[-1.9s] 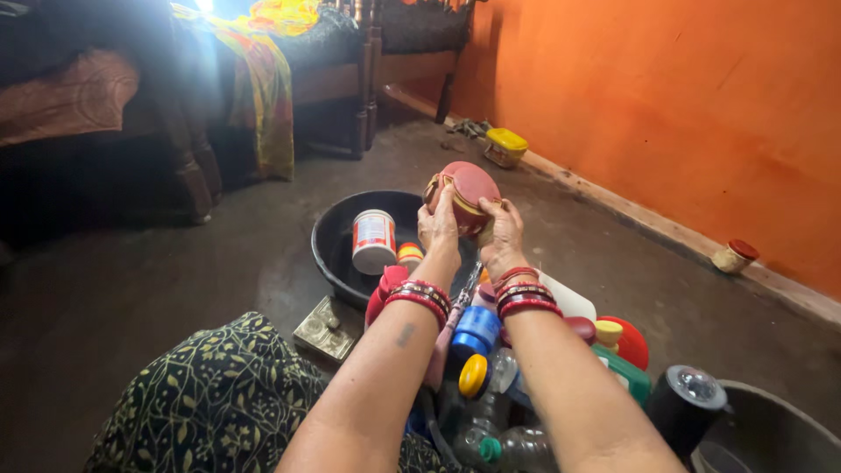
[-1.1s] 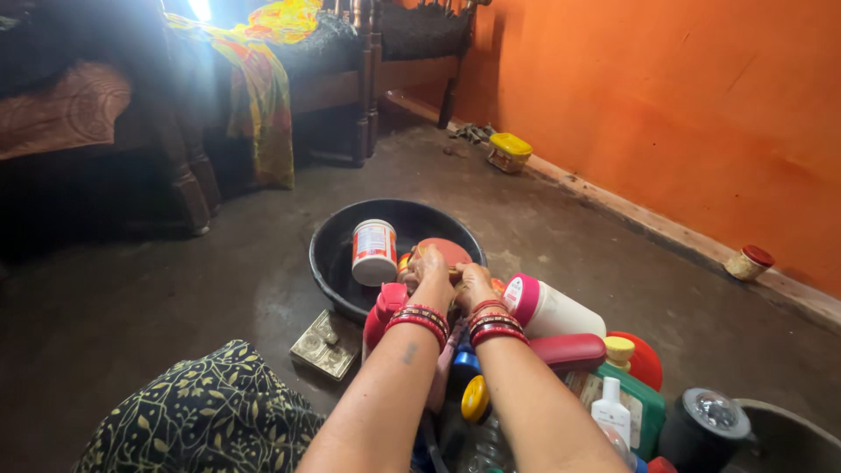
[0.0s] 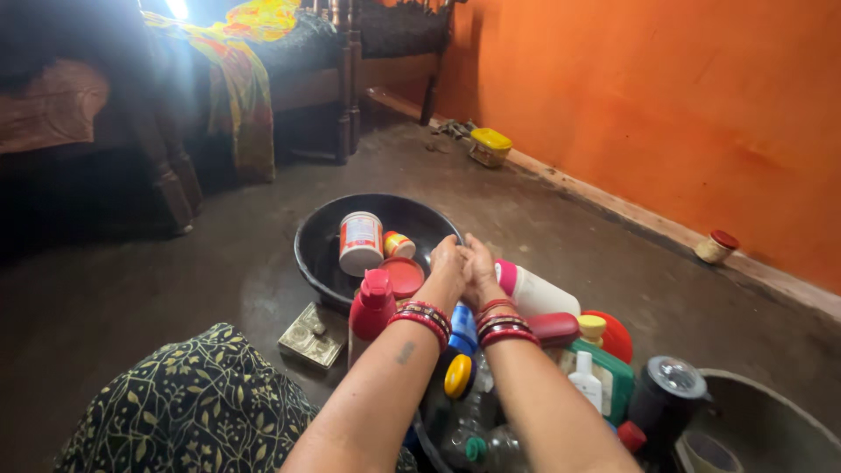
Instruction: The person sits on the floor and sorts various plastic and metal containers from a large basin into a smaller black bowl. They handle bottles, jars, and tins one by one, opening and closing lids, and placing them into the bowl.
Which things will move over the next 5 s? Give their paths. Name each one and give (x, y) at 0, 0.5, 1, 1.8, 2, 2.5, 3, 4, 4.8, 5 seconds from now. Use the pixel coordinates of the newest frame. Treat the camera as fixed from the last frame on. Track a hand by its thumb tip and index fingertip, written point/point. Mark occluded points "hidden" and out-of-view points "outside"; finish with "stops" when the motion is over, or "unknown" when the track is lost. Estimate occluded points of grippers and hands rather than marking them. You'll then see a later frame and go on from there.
white jar with pink lid: (536, 293) (511, 297) (523, 289) (538, 249) (552, 256) (557, 279) (557, 285) (555, 282) (545, 273) (534, 277)
left hand: (452, 234)/(462, 243) (494, 250)/(498, 258) (486, 246)/(489, 254) (491, 244)/(498, 254) (497, 234)/(523, 243) (517, 246)/(519, 252) (536, 247)/(499, 236) (540, 251)/(504, 214) (503, 242)/(499, 243) (501, 247)/(491, 231)
right hand: (469, 234)/(445, 246) (517, 260)/(525, 243) (479, 302)/(507, 251) (533, 245)/(592, 220) (586, 245)/(611, 230) (596, 257)/(605, 231) (616, 260)/(596, 260) (611, 263)/(576, 263) (594, 256)/(604, 232) (590, 254)/(575, 257)

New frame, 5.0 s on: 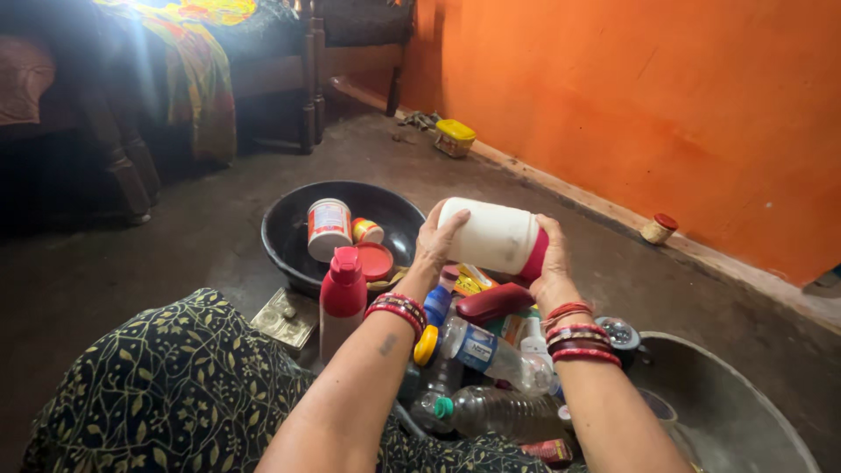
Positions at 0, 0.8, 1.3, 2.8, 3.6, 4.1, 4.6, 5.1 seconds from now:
white jar with pink lid: (494, 238) (473, 216) (442, 206) (401, 209) (395, 216) stops
maroon glasses case: (494, 302) (494, 302) (494, 302) (494, 302) (494, 302) (494, 302) (498, 297) (513, 279)
left hand: (465, 212)/(456, 200) (424, 200)/(430, 210) (406, 195)/(392, 202) (406, 202)/(404, 212) (456, 222)/(457, 226) (486, 238)/(486, 242) (486, 245)/(486, 248) (474, 245)/(475, 235)
right hand: (543, 217)/(531, 222) (538, 219)/(506, 209) (490, 206)/(470, 208) (403, 235)/(398, 225) (496, 241)/(496, 234) (549, 264)/(557, 260) (517, 282)/(533, 271) (537, 271)/(549, 263)

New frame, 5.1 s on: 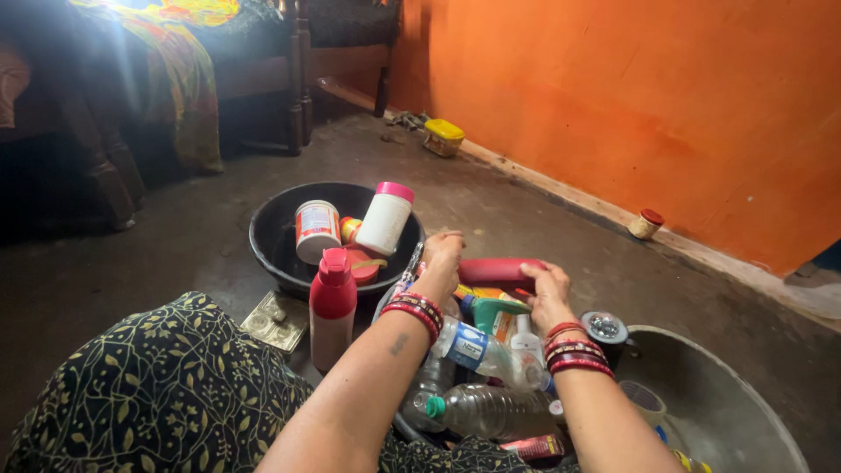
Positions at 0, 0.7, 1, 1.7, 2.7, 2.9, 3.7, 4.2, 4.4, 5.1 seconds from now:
maroon glasses case: (499, 273) (472, 233) (452, 223) (403, 218) hidden hidden hidden hidden hidden (388, 255)
small blue jar: (417, 301) (417, 301) (417, 301) (417, 301) (417, 301) (417, 301) (417, 301) (418, 291) (430, 287) (478, 254)
left hand: (462, 241)/(462, 232) (457, 216)/(449, 214) (434, 206)/(434, 205) (392, 198)/(379, 204) (376, 206)/(384, 217) (384, 209)/(385, 218) (417, 220)/(416, 228) (418, 222)/(417, 227) (421, 223)/(418, 228) (471, 228)/(474, 243)
right hand: (524, 266)/(535, 258) (509, 235)/(497, 232) (491, 224)/(482, 221) (422, 218)/(420, 216) (388, 226)/(387, 220) (401, 226)/(400, 221) (411, 294)/(409, 263) (407, 324)/(419, 264) (420, 289)/(438, 265) (505, 235)/(486, 239)

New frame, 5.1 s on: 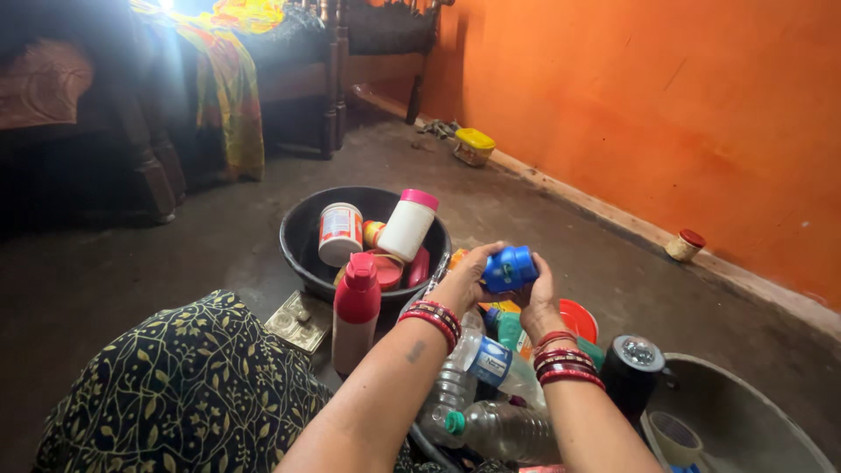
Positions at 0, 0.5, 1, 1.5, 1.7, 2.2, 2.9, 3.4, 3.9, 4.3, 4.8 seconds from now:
small blue jar: (509, 269) (502, 260) (483, 257) (455, 235) (452, 232) (449, 230) (429, 225) (326, 274) stops
left hand: (501, 241)/(503, 257) (492, 228)/(488, 243) (471, 227)/(464, 242) (421, 220)/(436, 238) (418, 214)/(430, 231) (417, 213)/(425, 222) (417, 218)/(420, 225) (441, 221)/(444, 233) (486, 235)/(489, 247) (511, 262)/(515, 266) (522, 395)/(525, 373)
right hand: (537, 251)/(517, 254) (525, 244)/(520, 246) (505, 234)/(502, 241) (481, 223)/(459, 230) (476, 217)/(457, 223) (469, 218)/(450, 221) (446, 224)/(430, 225) (467, 229)/(445, 238) (508, 233)/(484, 244) (558, 249)/(530, 257) (606, 276)/(573, 279)

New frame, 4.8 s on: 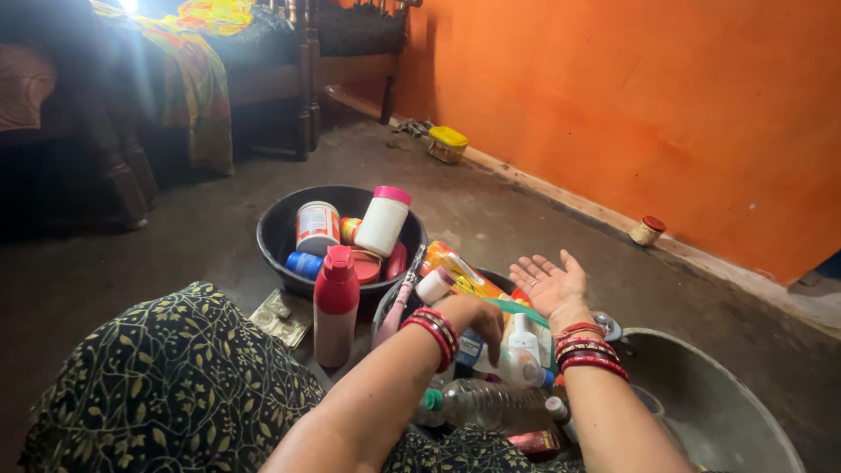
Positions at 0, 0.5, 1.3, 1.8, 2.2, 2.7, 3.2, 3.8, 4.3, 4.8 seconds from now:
clear water bottle with blue label and cap: (480, 355) (479, 317) (510, 241) (499, 233) (493, 232) (484, 222) (489, 236) (493, 215) (478, 225) (466, 240)
left hand: (491, 364)/(494, 346) (486, 326)/(477, 312) (493, 255)/(475, 234) (465, 207)/(455, 217) (467, 202)/(447, 205) (439, 205)/(435, 214) (441, 218)/(447, 239) (441, 223)/(466, 237) (458, 245)/(461, 241) (474, 229)/(458, 237)
right hand: (563, 252)/(535, 258) (563, 255)/(538, 260) (547, 230)/(552, 225) (563, 222)/(556, 217) (554, 225)/(534, 222) (550, 202)/(541, 202) (554, 216)/(542, 214) (488, 215)/(488, 204) (484, 232)/(475, 234) (488, 243)/(467, 254)

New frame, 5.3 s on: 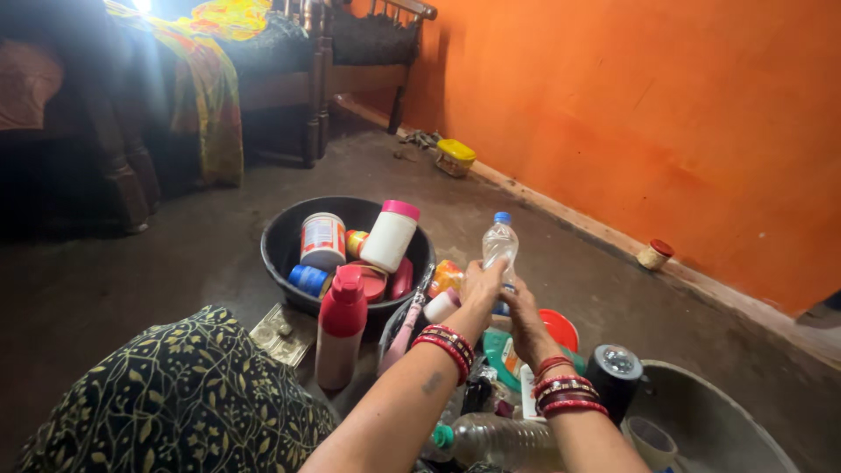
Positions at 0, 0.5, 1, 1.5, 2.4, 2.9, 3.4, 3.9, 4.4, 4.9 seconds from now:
clear water bottle with blue label and cap: (499, 263) (549, 286) (617, 298) (713, 337) outside stops
clear ribbed plastic bottle: (453, 403) (453, 403) (453, 403) (453, 403) (453, 403) (453, 403) (453, 403) (474, 387) (482, 360) (500, 343)
left hand: (505, 261)/(484, 264) (504, 256)/(515, 267) (560, 251)/(583, 272) (646, 275)/(667, 298) (678, 306)/(695, 334) (575, 265)/(589, 294) (490, 296)/(487, 302) (486, 365)/(462, 334) (498, 319)/(459, 322) (512, 334)/(483, 291)
right hand: (498, 290)/(499, 273) (557, 287)/(540, 279) (633, 292)/(606, 273) (730, 338)/(692, 306) (760, 373)/(715, 352) (634, 310)/(613, 304) (529, 308)/(520, 314) (521, 307)/(513, 316) (541, 313)/(529, 319) (537, 315)/(519, 319)

